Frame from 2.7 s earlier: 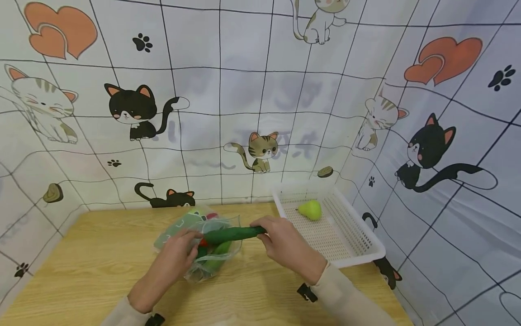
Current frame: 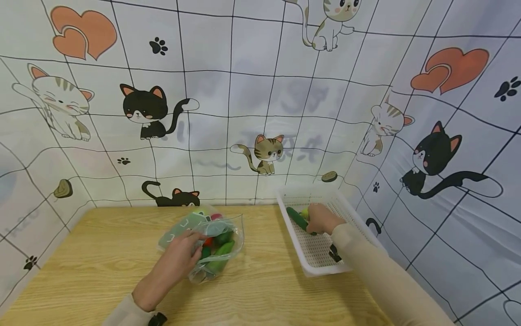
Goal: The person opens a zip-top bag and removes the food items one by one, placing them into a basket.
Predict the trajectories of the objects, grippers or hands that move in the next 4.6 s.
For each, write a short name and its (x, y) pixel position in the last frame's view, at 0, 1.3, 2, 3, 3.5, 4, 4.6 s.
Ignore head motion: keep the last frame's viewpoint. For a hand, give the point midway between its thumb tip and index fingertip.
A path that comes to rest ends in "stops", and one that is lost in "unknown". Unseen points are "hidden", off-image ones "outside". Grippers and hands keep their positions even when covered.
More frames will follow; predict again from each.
dark green avocado: (206, 252) (206, 252) (206, 252) (209, 254) (210, 255) (212, 252) (218, 247)
right hand: (315, 227) (267, 219) (220, 247) (211, 256) (211, 257) (214, 254) (220, 249)

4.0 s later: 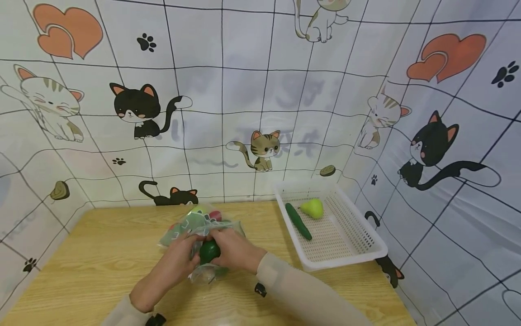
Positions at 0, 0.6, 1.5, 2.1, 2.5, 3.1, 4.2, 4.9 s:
dark green avocado: (210, 250) (216, 245) (223, 241) (232, 236) (246, 228) (290, 205) (328, 219) (327, 233)
right hand: (212, 252) (217, 247) (223, 243) (233, 237) (248, 230) (289, 207) (332, 220) (329, 217)

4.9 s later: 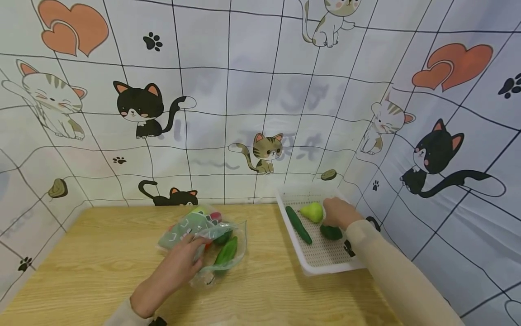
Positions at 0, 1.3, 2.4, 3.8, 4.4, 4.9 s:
right hand: (330, 221) (255, 236) (224, 262) (225, 251) stops

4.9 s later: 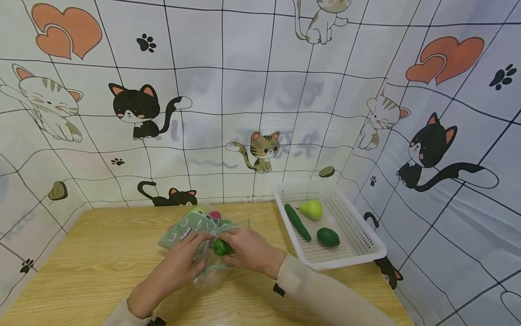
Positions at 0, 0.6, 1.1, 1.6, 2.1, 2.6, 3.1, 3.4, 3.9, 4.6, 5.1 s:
long green pepper: (223, 247) (228, 237) (240, 222) (261, 203) (290, 197) (304, 204) (309, 211) (310, 214) (306, 218) stops
right hand: (223, 248) (226, 238) (236, 225) (257, 207) (287, 199) (301, 201) (308, 207) (307, 209) (306, 215) (304, 213) (292, 206)

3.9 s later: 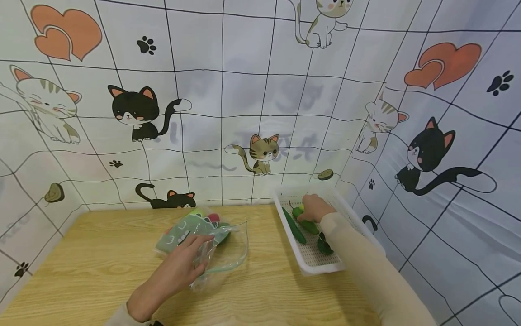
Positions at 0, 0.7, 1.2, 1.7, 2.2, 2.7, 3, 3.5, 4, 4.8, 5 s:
dark green avocado: (221, 233) (221, 233) (221, 233) (221, 233) (221, 233) (221, 233) (221, 233) (221, 233) (221, 233) (220, 244) (221, 246)
left hand: (213, 250) (216, 250) (218, 250) (217, 249) (217, 248) (212, 243) (204, 233) (202, 240) (202, 236) (209, 237) (210, 238)
right hand: (305, 217) (303, 216) (291, 209) (279, 213) (265, 219) (243, 229) (227, 243) (219, 249) (222, 243) (223, 251) (223, 251)

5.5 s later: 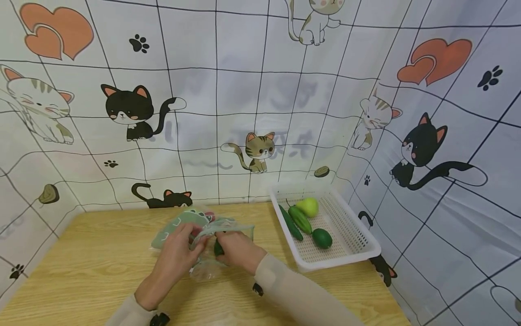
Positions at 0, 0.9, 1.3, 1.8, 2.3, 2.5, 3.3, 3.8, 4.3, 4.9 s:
dark green avocado: (221, 247) (222, 248) (228, 248) (238, 245) (263, 230) (274, 224) (307, 208) (317, 207) (321, 220) (324, 225)
right hand: (219, 250) (217, 248) (221, 247) (233, 244) (260, 230) (271, 224) (306, 209) (317, 211) (322, 215) (310, 208)

